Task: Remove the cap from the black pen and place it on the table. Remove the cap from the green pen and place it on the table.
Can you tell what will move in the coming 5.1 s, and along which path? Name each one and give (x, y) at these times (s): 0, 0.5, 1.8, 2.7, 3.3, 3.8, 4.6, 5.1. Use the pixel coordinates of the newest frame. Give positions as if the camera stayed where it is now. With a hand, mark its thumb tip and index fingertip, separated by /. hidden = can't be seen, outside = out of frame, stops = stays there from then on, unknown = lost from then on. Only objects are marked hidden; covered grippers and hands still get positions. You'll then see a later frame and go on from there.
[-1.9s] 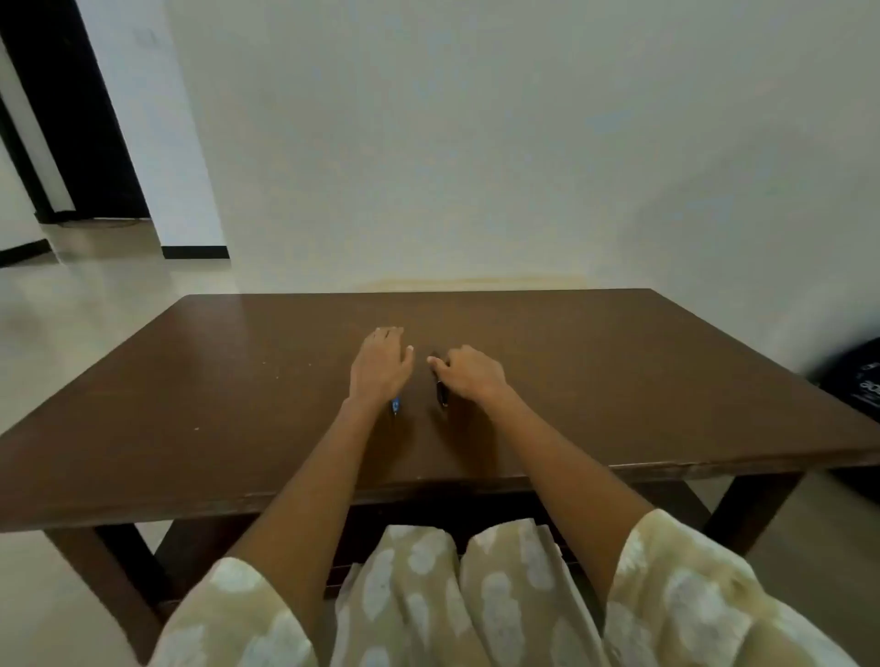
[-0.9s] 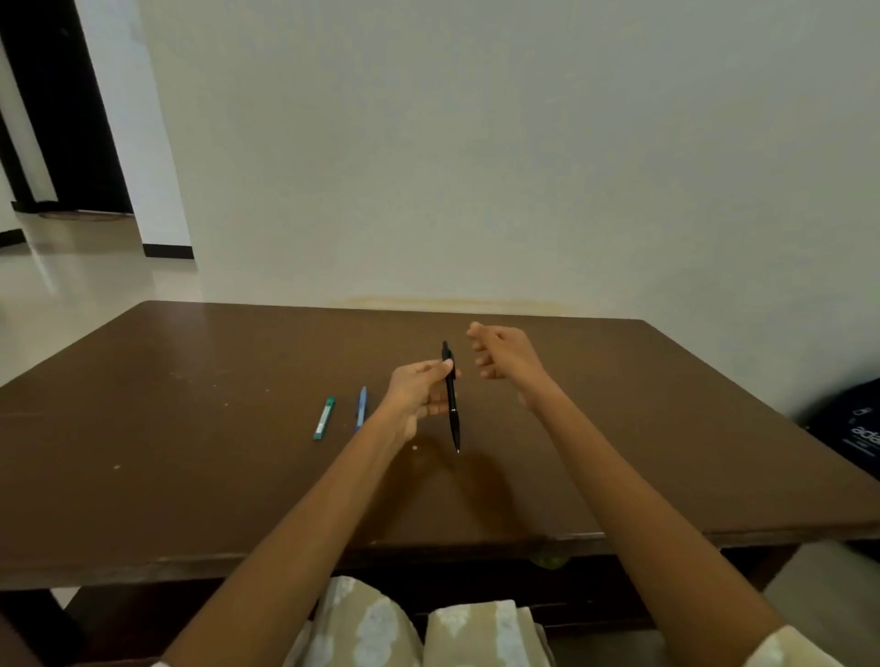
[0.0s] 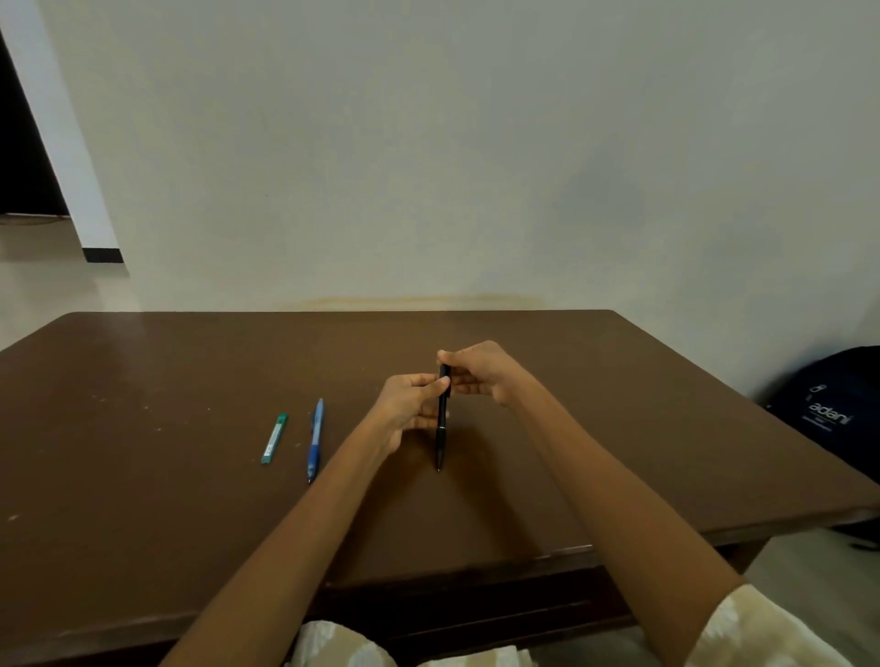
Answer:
black pen: (441, 417) (433, 415) (424, 419) (427, 423) (421, 428) (419, 433) (409, 422) (409, 422)
small black pen cap: (445, 362) (435, 362) (479, 383) stops
green pen-like lead tube: (274, 439) (274, 439) (274, 439) (274, 439) (274, 439) (274, 439) (270, 407) (267, 385)
small green cap: (282, 417) (282, 417) (282, 417) (282, 417) (282, 417) (282, 417) (285, 394) (288, 378)
tiny pale eraser plug: hidden hidden (428, 369) (462, 389) (482, 401) stops
left hand: (449, 380)/(450, 382) (441, 379)/(441, 379) (432, 386)/(437, 388) (435, 393)/(434, 394) (436, 405)/(423, 395) (431, 400)/(421, 394) (291, 416)/(266, 418) (286, 384)/(282, 376)
right hand: (437, 353)/(437, 366) (421, 353)/(432, 368) (455, 351)/(457, 358) (464, 355)/(464, 362) (482, 396)/(486, 402) (488, 390)/(491, 402) (331, 406)/(332, 409) (299, 379)/(294, 379)

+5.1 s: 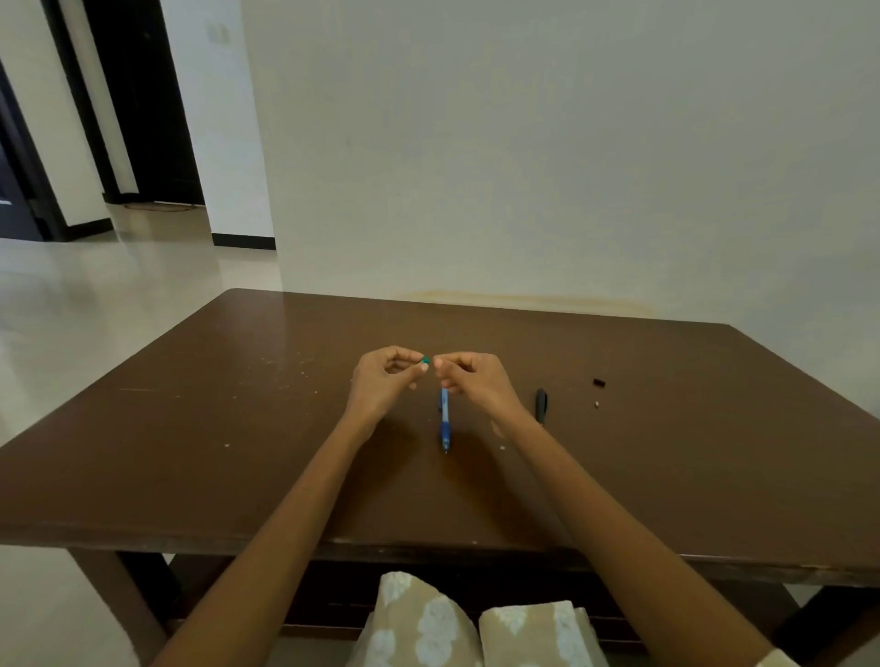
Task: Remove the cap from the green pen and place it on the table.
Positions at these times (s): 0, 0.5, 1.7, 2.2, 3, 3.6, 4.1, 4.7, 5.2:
green pen-like lead tube: (411, 364) (390, 368) (395, 377) (412, 387) (410, 394) (426, 397) (433, 395) (440, 389) (442, 455)
small green cap: (426, 360) hidden (404, 415) stops
left hand: (426, 365)/(423, 358) (405, 366)/(402, 357) (387, 348)/(388, 341) (347, 378)/(392, 357) (356, 386)/(402, 366) (358, 385)/(405, 367) (379, 382)/(406, 368) (414, 403)/(401, 356) (405, 398)/(386, 355)
right hand: (437, 362)/(431, 361) (408, 355)/(404, 361) (415, 364)/(410, 359) (409, 395)/(399, 382) (409, 387)/(392, 379) (422, 398)/(410, 386) (431, 401)/(420, 386) (440, 394)/(433, 378) (444, 465)/(440, 452)

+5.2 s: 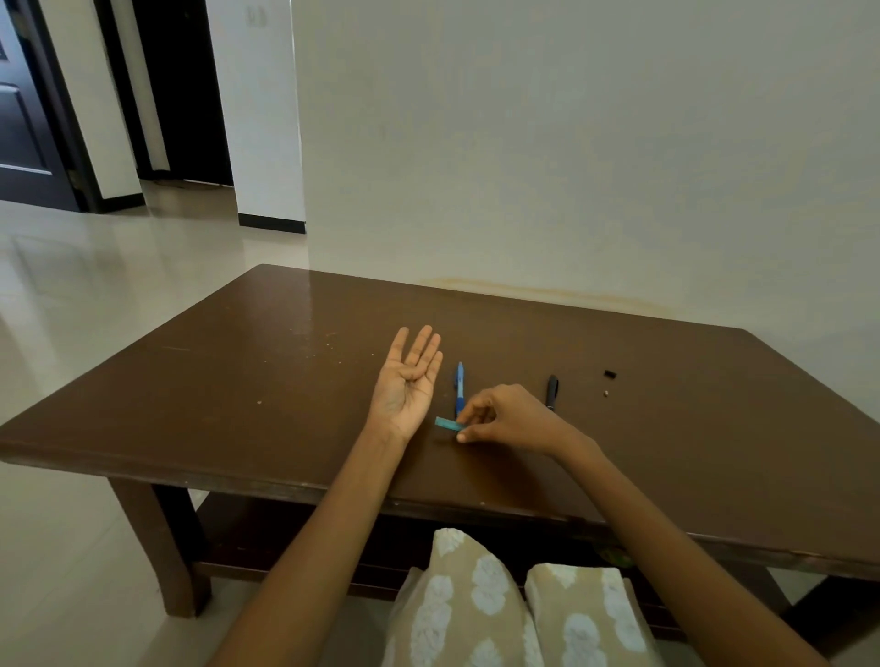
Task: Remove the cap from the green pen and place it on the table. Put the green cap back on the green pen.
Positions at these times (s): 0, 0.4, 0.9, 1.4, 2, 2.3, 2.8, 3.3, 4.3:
green pen-like lead tube: (457, 426) (457, 437) (459, 438) (459, 438) (459, 438) (459, 438) (454, 386) (413, 333) (429, 340)
small green cap: (421, 389) (421, 389) (421, 389) (421, 389) (421, 389) (421, 389) (421, 389) (421, 389) (458, 308)
left hand: (425, 371)/(409, 332) (428, 374)/(416, 331) (451, 391)/(448, 345) (451, 358)/(447, 336) (417, 346)/(428, 330) (408, 350)/(415, 335) (411, 374)/(420, 364) (416, 336)/(418, 335) (428, 337)/(435, 333)
right hand: (458, 435)/(454, 424) (452, 434)/(452, 428) (451, 383)/(440, 374) (470, 395)/(472, 397) (511, 424)/(504, 422) (484, 417)/(481, 410) (462, 393)/(461, 398) (425, 349)/(423, 357) (459, 314)/(453, 301)

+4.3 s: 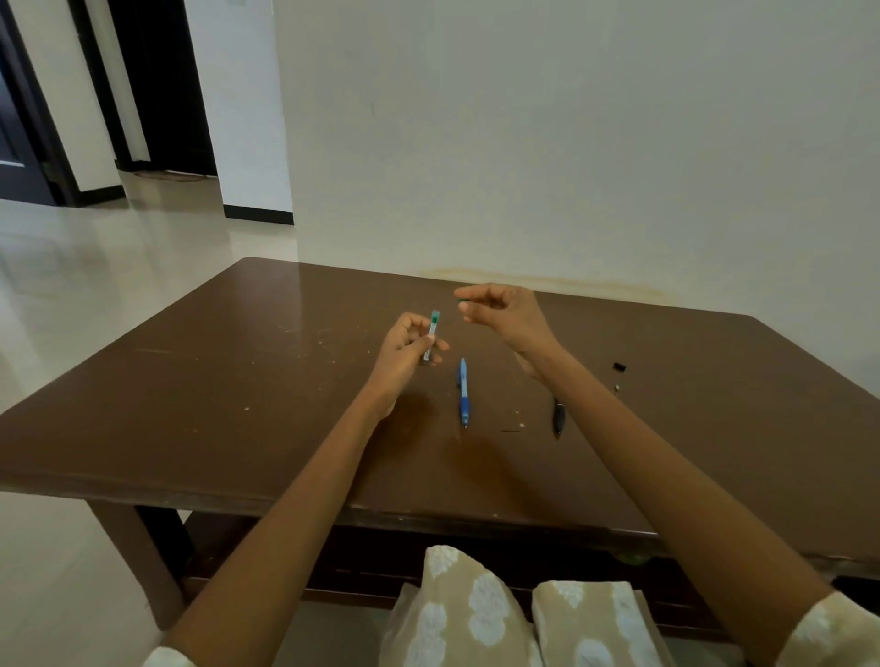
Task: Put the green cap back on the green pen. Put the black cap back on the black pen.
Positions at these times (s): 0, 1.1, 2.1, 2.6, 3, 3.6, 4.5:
green pen-like lead tube: (430, 336) (441, 333) (420, 373) (419, 381) stops
small green cap: (462, 301) (457, 320) (422, 353) (422, 357) (421, 360) stops
thin pencil lead: (510, 430) (510, 430) (510, 430) (510, 430) (510, 430) (510, 428) (475, 499)
left hand: (429, 332)/(437, 328) (436, 337)/(445, 335) (407, 344)/(409, 343) (414, 359)/(412, 350) (415, 350)/(415, 342) (490, 427)/(500, 404) (472, 535)/(467, 481)
right hand: (462, 307)/(456, 294) (457, 314)/(463, 307) (421, 346)/(420, 346) (420, 355)/(417, 356) (452, 340)/(448, 337) (542, 437)/(513, 419) (512, 513)/(475, 485)

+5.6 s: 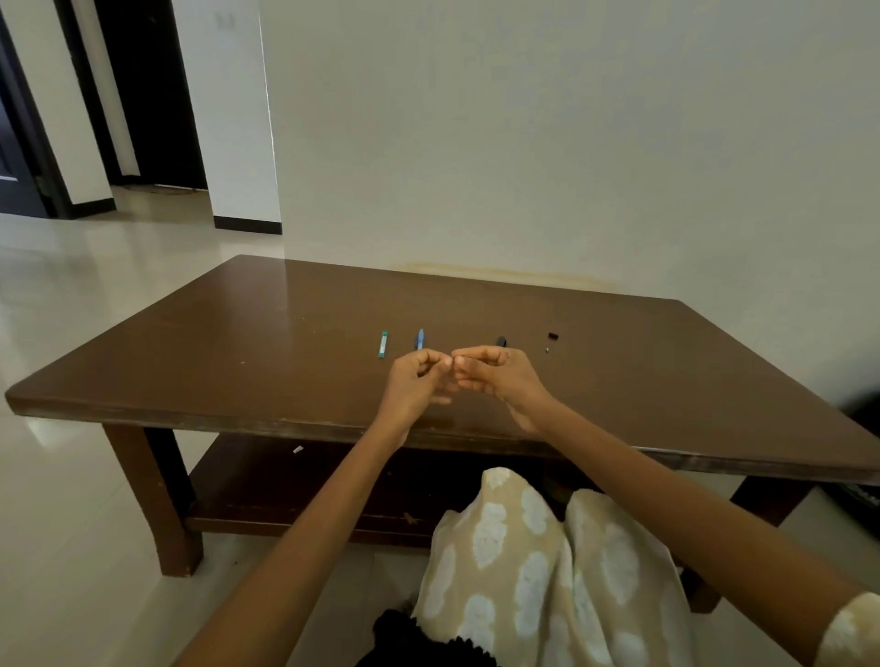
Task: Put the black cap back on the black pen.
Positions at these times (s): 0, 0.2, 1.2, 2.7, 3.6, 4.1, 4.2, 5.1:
black pen: (500, 344) (500, 344) (497, 320) (490, 298) (488, 301) stops
thin pencil lead: (452, 359) hidden hidden hidden (514, 285) hidden hidden hidden
left hand: (447, 360)/(455, 365) (465, 342)/(471, 350) (513, 298)/(511, 295) (501, 300)/(503, 284) (500, 300)/(501, 287) (501, 302)/(503, 288) stops
right hand: (457, 361)/(451, 356) (488, 345)/(479, 343) (547, 281)/(542, 285) (509, 278)/(507, 279) (524, 275)/(515, 278) (516, 279)/(512, 280) (513, 282)/(509, 281) (518, 291)/(515, 280)

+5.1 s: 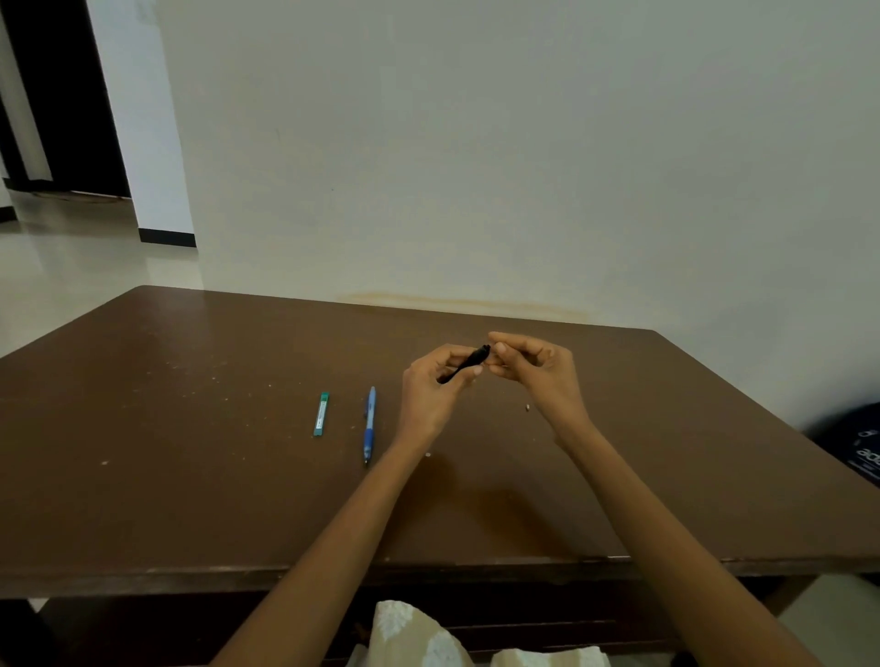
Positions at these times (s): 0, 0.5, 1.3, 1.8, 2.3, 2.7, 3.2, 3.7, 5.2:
black pen: (463, 364) (482, 352) (479, 360) (478, 361) (476, 363) (478, 363) (481, 361) (483, 341) (481, 344)
small black pen cap: (530, 385) (530, 385) (530, 385) (530, 385) (530, 385) (530, 385) (530, 385) (528, 385) (492, 323)
tiny pale eraser plug: (527, 407) (519, 384) (506, 339) (502, 338) (499, 344) (502, 341) (497, 338) (491, 321) hidden
left hand: (481, 366)/(482, 350) (494, 355)/(492, 340) (495, 361)/(498, 343) (493, 361)/(497, 341) (492, 366)/(496, 345) (495, 365)/(497, 346) (494, 364)/(493, 346) (493, 344)/(489, 332) (492, 343)/(495, 328)
right hand: (497, 347)/(492, 333) (524, 400)/(530, 405) (513, 335)/(505, 332) (507, 335)/(500, 334) (501, 341)/(496, 342) (504, 344)/(501, 339) (535, 337)/(537, 317) (527, 384)/(529, 382) (497, 317)/(488, 316)

